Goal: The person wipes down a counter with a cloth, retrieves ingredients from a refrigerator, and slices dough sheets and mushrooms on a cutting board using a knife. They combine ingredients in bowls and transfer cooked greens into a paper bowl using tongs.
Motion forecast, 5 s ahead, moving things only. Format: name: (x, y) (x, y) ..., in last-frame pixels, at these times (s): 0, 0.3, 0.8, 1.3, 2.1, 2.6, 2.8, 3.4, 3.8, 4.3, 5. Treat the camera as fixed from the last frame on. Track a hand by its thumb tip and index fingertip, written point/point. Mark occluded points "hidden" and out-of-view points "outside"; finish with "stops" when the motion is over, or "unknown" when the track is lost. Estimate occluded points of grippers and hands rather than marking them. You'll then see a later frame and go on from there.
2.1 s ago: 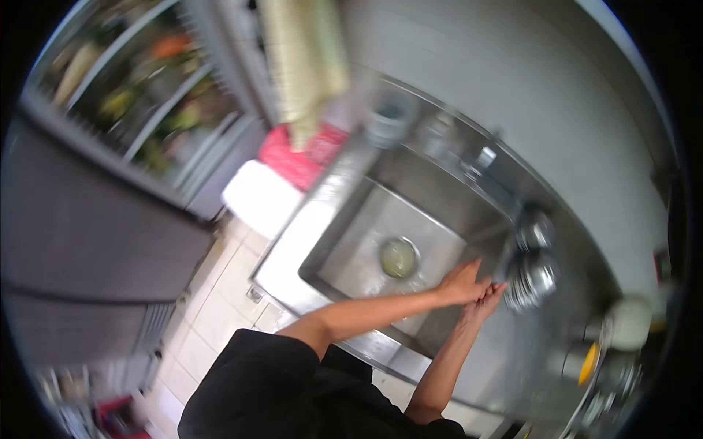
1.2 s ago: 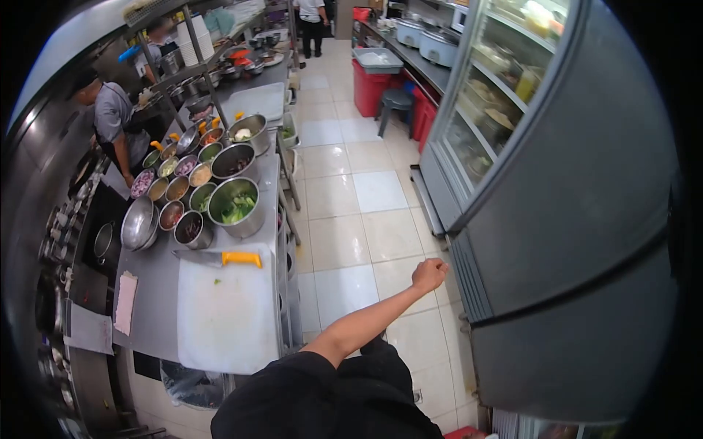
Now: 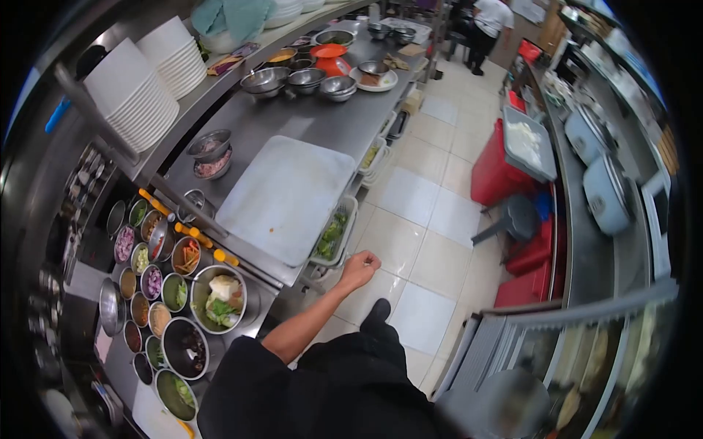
crumpled brown cloth: (394, 63) (394, 63) (394, 63) (389, 61) (392, 52) (401, 51) (407, 47) (402, 45) (418, 42) hidden hidden
glass refrigerator door: (571, 379) (571, 379) (571, 379) (571, 379) (571, 379) (571, 379) (571, 379) (571, 379) (571, 379) (565, 384) (584, 386)
left hand: (377, 263)/(375, 263) (373, 200)/(370, 203) (431, 85)/(418, 78) (401, 64)/(387, 60) (401, 60)/(394, 52) (405, 59)/(393, 55) (402, 47)/(391, 50) (417, 66)/(412, 70) (486, 159)/(495, 172) (636, 280)/(642, 281) (644, 304)/(641, 296)
right hand: (422, 399)/(414, 402) (471, 301)/(471, 307) (446, 125)/(449, 128) (431, 67)/(435, 66) (409, 57)/(406, 50) (411, 59)/(399, 50) (411, 54)/(400, 46) (400, 52)/(396, 50) (398, 55)/(393, 48) (431, 150)/(426, 148) (495, 327)/(493, 330)

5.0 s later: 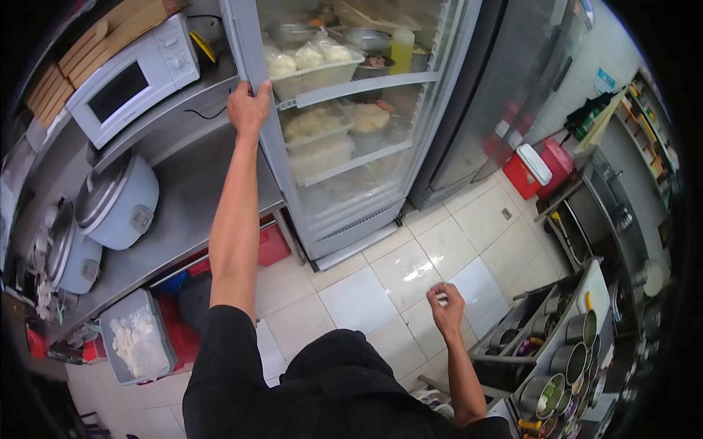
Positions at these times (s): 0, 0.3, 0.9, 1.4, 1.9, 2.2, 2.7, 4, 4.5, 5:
glass refrigerator door: (349, 115) (397, 104) (525, 165) (541, 190) (524, 85) stops
steel mixing bowl: outside outside outside outside outside outside outside (405, 103) (403, 81) (407, 72)
left hand: (269, 83)/(254, 94) (327, 146)/(315, 147) (373, 160)/(360, 167) (428, 272)/(423, 269) (360, 300)/(353, 299) (336, 333)/(329, 330) (350, 339)/(343, 336) (374, 109)/(377, 106) (379, 92)/(380, 89) (382, 81)/(385, 81)
right hand: (431, 293)/(434, 291) (371, 268)/(378, 245) (484, 274)/(492, 267) (508, 264)/(522, 262) outside outside outside (401, 16)/(403, 7) (375, 32)/(364, 18) (371, 35)/(359, 19)

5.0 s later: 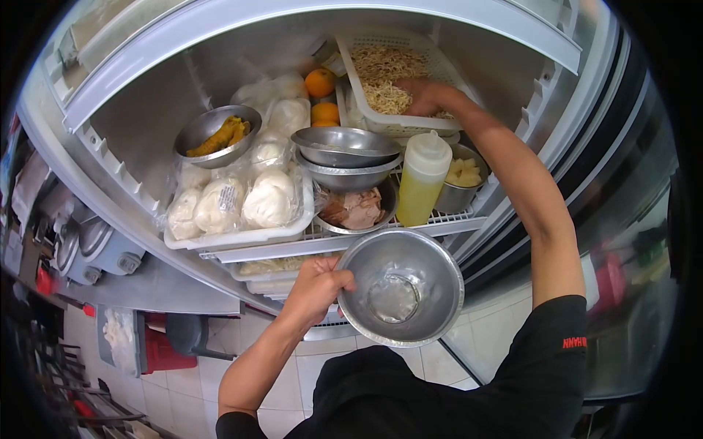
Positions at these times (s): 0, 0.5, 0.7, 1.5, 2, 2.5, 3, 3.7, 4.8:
steel mixing bowl: (399, 288) (413, 283) (416, 284) (382, 316) (257, 418) outside outside stops
white perforated basket of bean sprouts: (402, 83) (402, 83) (402, 83) (402, 83) hidden hidden hidden (438, 91) (453, 61)
handful of bean sprouts: (390, 97) (413, 76) (433, 60) (381, 319) (255, 420) outside outside stops
left hand: (352, 280)/(358, 279) (364, 278)/(372, 271) (369, 277)/(378, 270) (341, 324)/(348, 314) (254, 438)/(249, 432) outside outside (433, 109)/(425, 84) (444, 49)/(424, 30)
right hand: (403, 124)/(395, 82) (409, 79)/(423, 59) (426, 50)/(434, 54) (397, 330)/(363, 296) outside outside (332, 358)/(338, 350) (476, 101)/(477, 86) (423, 97)/(424, 97)

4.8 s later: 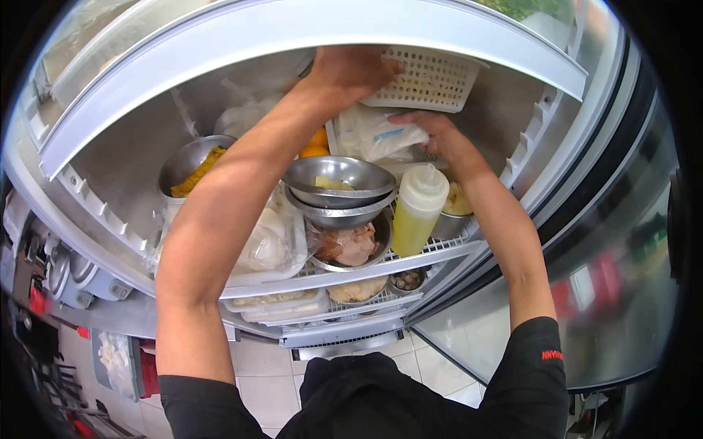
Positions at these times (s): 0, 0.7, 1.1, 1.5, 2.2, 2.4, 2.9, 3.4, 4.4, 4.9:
white perforated basket of bean sprouts: (420, 79) (426, 93) (424, 78) (424, 90) (403, 119) (390, 147) hidden hidden hidden hidden
clear plastic bag with blue print: (387, 136) (442, 156) (478, 154) (549, 182) (542, 171) (563, 212) outside hidden hidden hidden
stack of white dough sheets: (387, 138) (442, 158) (476, 156) (549, 182) (544, 170) (566, 210) outside hidden hidden hidden
left hand: (406, 67)/(385, 45) (404, 83)/(380, 59) (401, 63)/(384, 43) (398, 74)/(386, 44) (398, 146)/(387, 128) (400, 145)/(377, 119) outside unknown
right hand: (391, 119)/(393, 118) (456, 139)/(462, 130) (490, 146)/(502, 151) (563, 213)/(567, 241) (569, 195)/(572, 214) (583, 266)/(600, 261) outside unknown

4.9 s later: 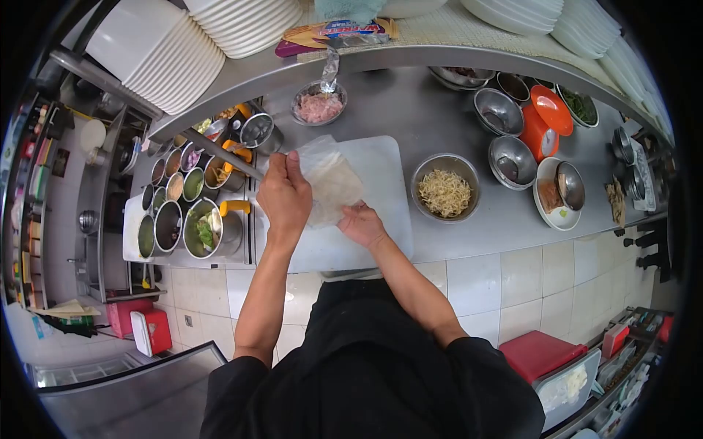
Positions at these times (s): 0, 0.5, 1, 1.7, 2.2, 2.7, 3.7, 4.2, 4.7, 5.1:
clear plastic bag with blue print: (324, 181) (313, 187) (307, 188) (305, 169) (304, 165) (287, 163) hidden hidden hidden hidden
stack of white dough sheets: (332, 189) (318, 195) (313, 195) (311, 185) (321, 193) (319, 197) (369, 202) (374, 206) stops
small white dough scrap: hidden hidden hidden hidden hidden hidden (304, 223) (365, 204) (443, 181) hidden
left hand: (294, 155)/(290, 171) (288, 158)/(285, 172) (291, 157)/(285, 168) (280, 125)/(274, 142) (281, 122)/(275, 143) (273, 123)/(268, 141) (222, 242)/(224, 243) (200, 225)/(199, 222) (269, 260)/(269, 259) (330, 251)/(329, 249)
right hand: (349, 208)/(340, 187) (340, 211)/(333, 199) (354, 210)/(335, 196) (340, 207)/(326, 186) (346, 208)/(342, 202) (334, 198)/(328, 193) (347, 195)/(352, 172) (317, 231)/(318, 220) (448, 191)/(451, 181) (490, 117)/(493, 112)

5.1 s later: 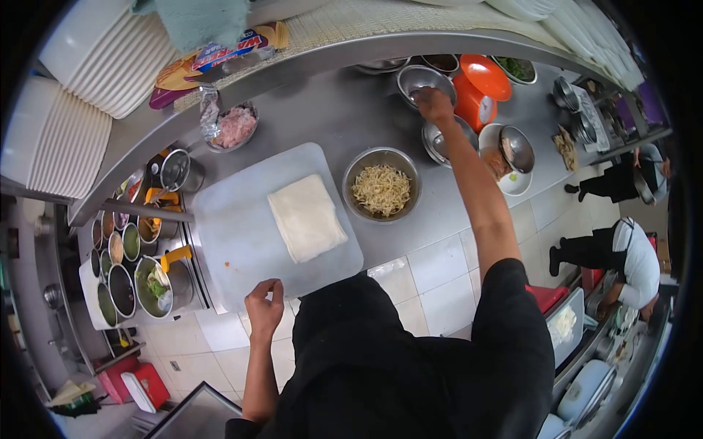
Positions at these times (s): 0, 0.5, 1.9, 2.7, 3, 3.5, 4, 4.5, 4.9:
steel mixing bowl: (426, 87) (420, 83) (361, 123) stops
steel colander: hidden hidden hidden (388, 149) (399, 164) (393, 162) (378, 79) hidden hidden
left hand: (278, 284)/(276, 281) (266, 284)/(264, 282) (323, 61)/(322, 64) (347, 192)/(347, 202) (349, 200)/(349, 211) (343, 200)/(343, 211) (346, 63)/(341, 63) (345, 73)/(345, 79) (174, 289)/(167, 287)
right hand: (418, 97)/(420, 91) (422, 93)/(425, 88) (474, 146)/(480, 134) (440, 167)/(433, 155) (438, 170)/(424, 161) (445, 161)/(423, 156) (452, 165)/(437, 158) (424, 189)/(428, 175) (285, 211)/(294, 184)

